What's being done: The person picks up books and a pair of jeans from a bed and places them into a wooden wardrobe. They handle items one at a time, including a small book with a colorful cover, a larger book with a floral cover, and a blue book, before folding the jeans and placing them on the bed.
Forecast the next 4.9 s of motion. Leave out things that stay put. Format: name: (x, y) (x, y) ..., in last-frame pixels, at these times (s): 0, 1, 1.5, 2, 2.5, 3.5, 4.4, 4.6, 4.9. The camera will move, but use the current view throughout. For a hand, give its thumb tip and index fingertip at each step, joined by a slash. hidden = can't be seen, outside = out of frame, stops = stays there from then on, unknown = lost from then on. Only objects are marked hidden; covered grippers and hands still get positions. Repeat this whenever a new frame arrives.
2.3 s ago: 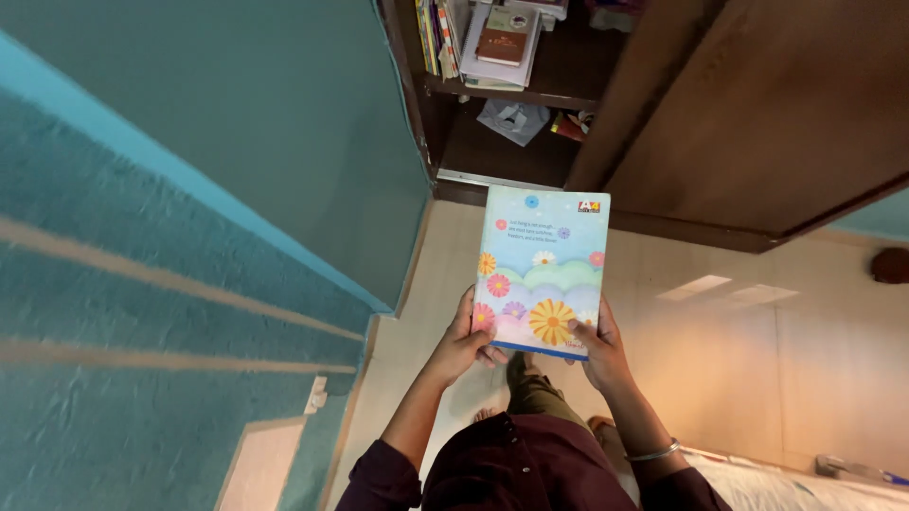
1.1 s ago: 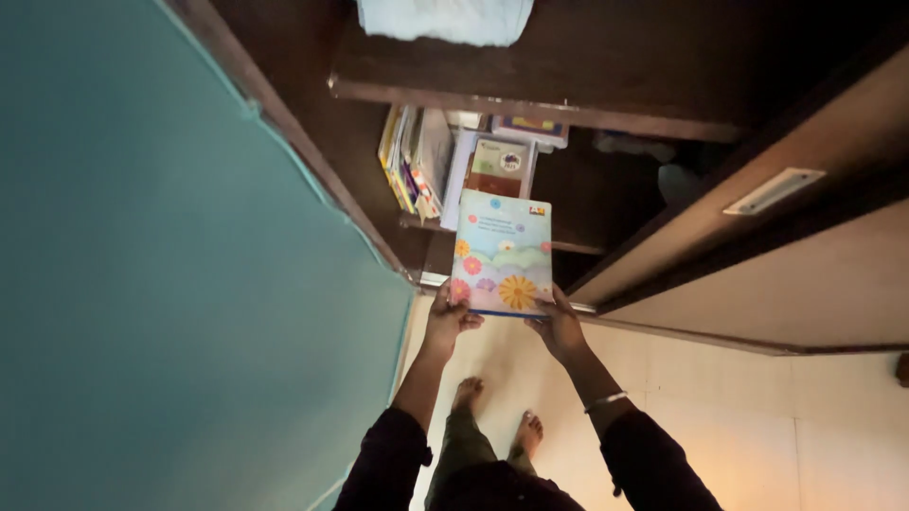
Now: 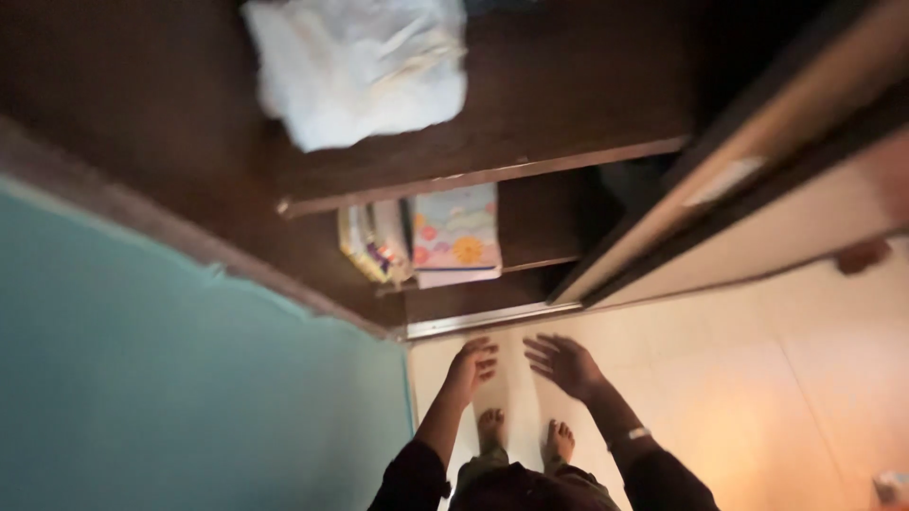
left hand: (486, 344)/(490, 335) outside outside outside outside outside outside outside outside
right hand: (556, 335)/(535, 334) outside outside outside outside outside outside outside outside

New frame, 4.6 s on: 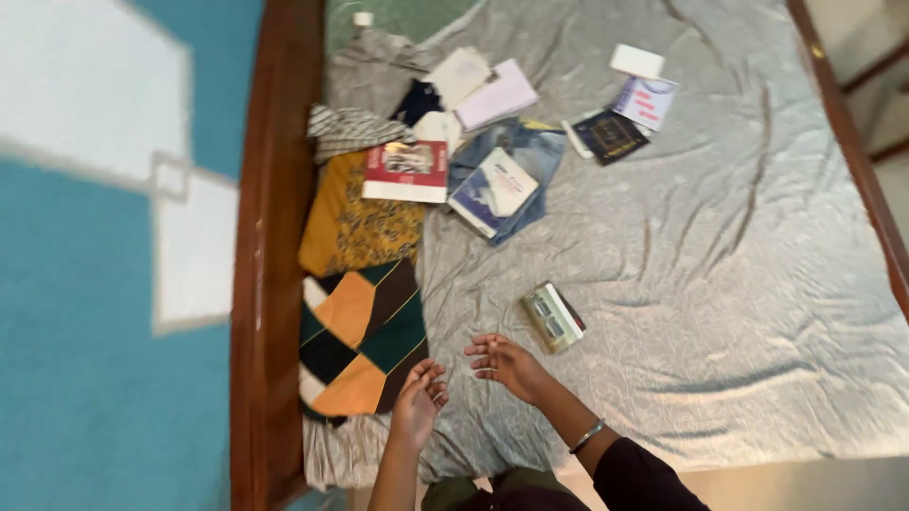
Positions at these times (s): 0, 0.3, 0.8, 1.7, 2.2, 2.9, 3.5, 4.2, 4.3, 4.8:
blue and white JOIN book: (494, 192) (494, 192) (494, 192) (498, 191) (453, 240) (473, 361) (422, 412) (491, 465) (507, 486) outside
left hand: (424, 369)/(430, 355) (459, 334)/(464, 327) (476, 267)/(479, 262) (470, 229)/(459, 214) (457, 296)/(450, 279) (430, 357)/(445, 369) (386, 361)/(412, 358) (449, 421)/(470, 399) (464, 432)/(481, 405) outside
right hand: (491, 337)/(476, 336) (496, 322)/(484, 320) (490, 264)/(484, 261) (485, 288)/(493, 256) (469, 296)/(481, 282) (513, 380)/(516, 363) (555, 404)/(513, 381) (529, 478)/(558, 442) (538, 501)/(570, 467) outside

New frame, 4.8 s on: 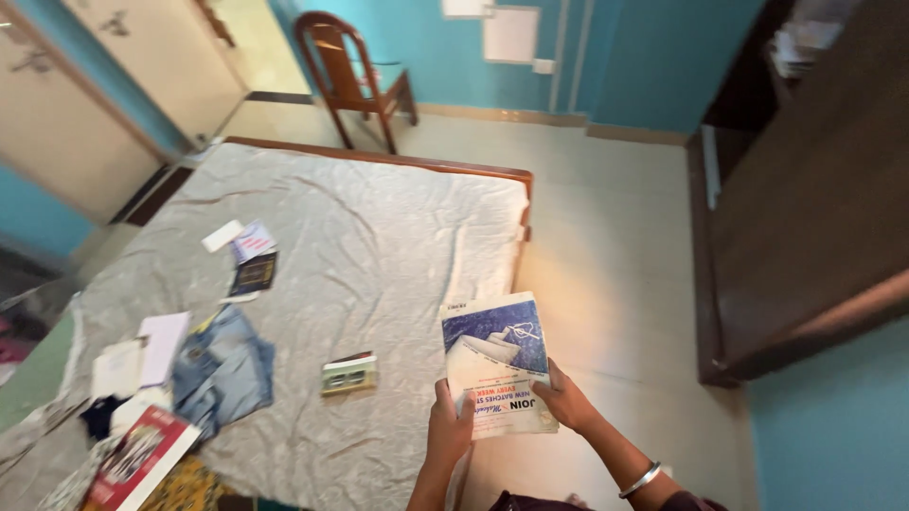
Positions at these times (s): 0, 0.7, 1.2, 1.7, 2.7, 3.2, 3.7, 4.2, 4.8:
blue and white JOIN book: (498, 365) (709, 299) (705, 134) (716, 3) outside outside outside outside outside
left hand: (472, 390)/(457, 377) (609, 365)/(603, 330) (622, 234)/(623, 218) (635, 127)/(644, 123) outside outside outside outside outside
right hand: (533, 382)/(534, 356) (685, 359)/(674, 341) (688, 241)/(686, 226) (692, 142)/(686, 137) (736, 21)/(740, 20) outside outside (761, 1)/(768, 2) outside

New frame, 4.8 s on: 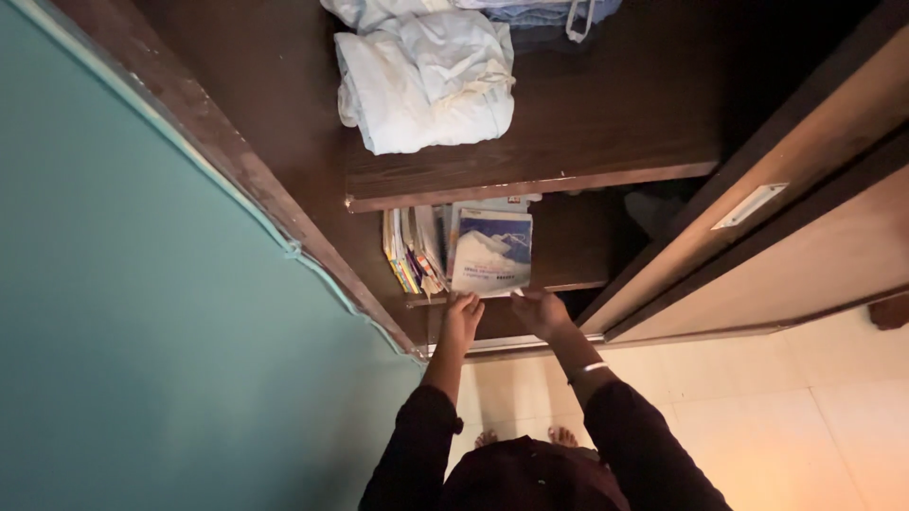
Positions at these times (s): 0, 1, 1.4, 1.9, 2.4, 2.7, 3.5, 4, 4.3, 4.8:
light blue floral-cover book: (490, 207) hidden hidden hidden hidden hidden (497, 232) hidden hidden hidden
blue and white JOIN book: (491, 253) (492, 256) (492, 256) (492, 256) (492, 256) (489, 178) (491, 139) (507, 158) (516, 168) (528, 182)
left hand: (472, 289)/(462, 287) (469, 360)/(475, 350) (515, 368)/(519, 358) (515, 347)/(520, 339) (480, 314)/(479, 305) (473, 258)/(451, 236) (473, 214)/(451, 203) (470, 238)/(469, 235) (491, 331)/(494, 326) (585, 367)/(594, 366)
right hand: (523, 284)/(515, 276) (553, 364)/(541, 357) (604, 406)/(592, 388) (588, 386)/(576, 373) (541, 315)/(530, 313) (514, 267)/(515, 256) (522, 227)/(523, 222) (519, 243)/(520, 234) (556, 362)/(545, 354) (698, 500)/(692, 483)

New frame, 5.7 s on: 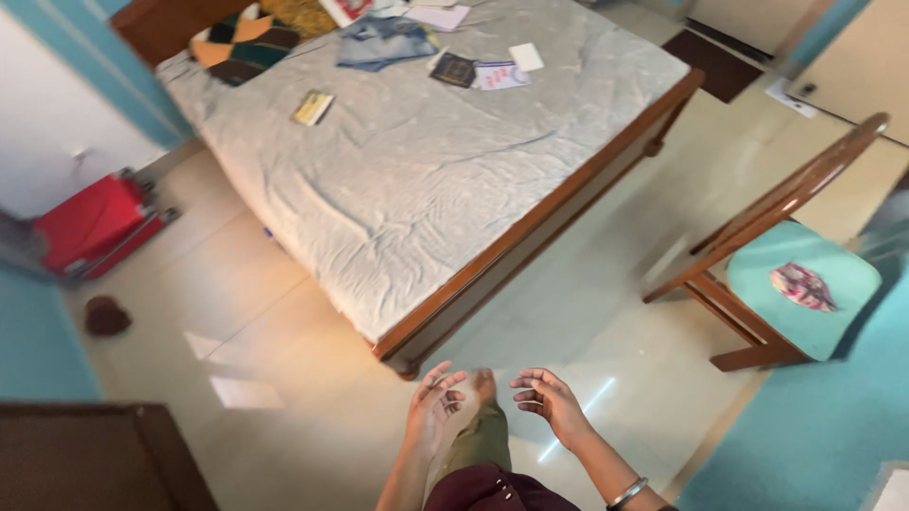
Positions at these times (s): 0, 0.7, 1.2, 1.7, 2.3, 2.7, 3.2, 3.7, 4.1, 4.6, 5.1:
blue jeans with yellow waistband lining: (385, 43) (385, 43) (385, 43) (385, 43) (385, 43) (385, 43) (385, 43) (385, 43) (421, 64) (475, 60) (536, 42)
left hand: (444, 383)/(447, 364) (526, 206)/(533, 197) (551, 147)/(553, 141) (533, 138)/(530, 134) (537, 95)/(533, 93) (522, 103)/(519, 104) (486, 94)/(479, 91) (472, 94)/(466, 97) (466, 85)/(463, 86) (524, 106)/(526, 106) (565, 78)/(556, 58)
right hand: (537, 381)/(523, 375) (591, 225)/(578, 222) (610, 138)/(599, 138) (614, 109)/(602, 112) (585, 87)/(575, 92) (564, 74)/(554, 81) (561, 89)/(549, 99) (551, 111)/(541, 124) (556, 113)/(549, 126) (566, 96)/(554, 106) (586, 95)/(573, 86)

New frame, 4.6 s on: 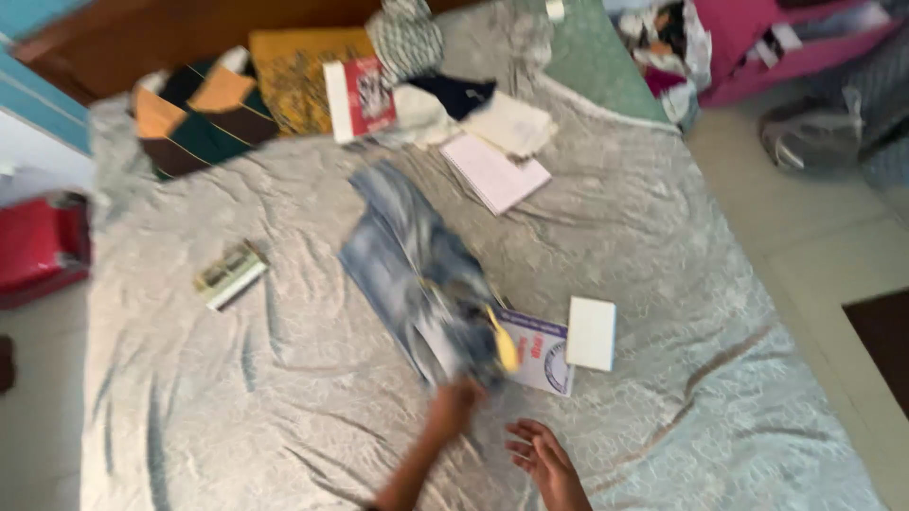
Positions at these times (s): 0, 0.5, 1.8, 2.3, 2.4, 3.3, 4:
blue jeans with yellow waistband lining: (423, 281) (450, 404) outside outside outside outside outside
left hand: (475, 394)/(479, 394) outside/(467, 476) outside outside outside outside outside
right hand: (542, 440)/(524, 425) outside/(529, 479) outside outside outside outside outside

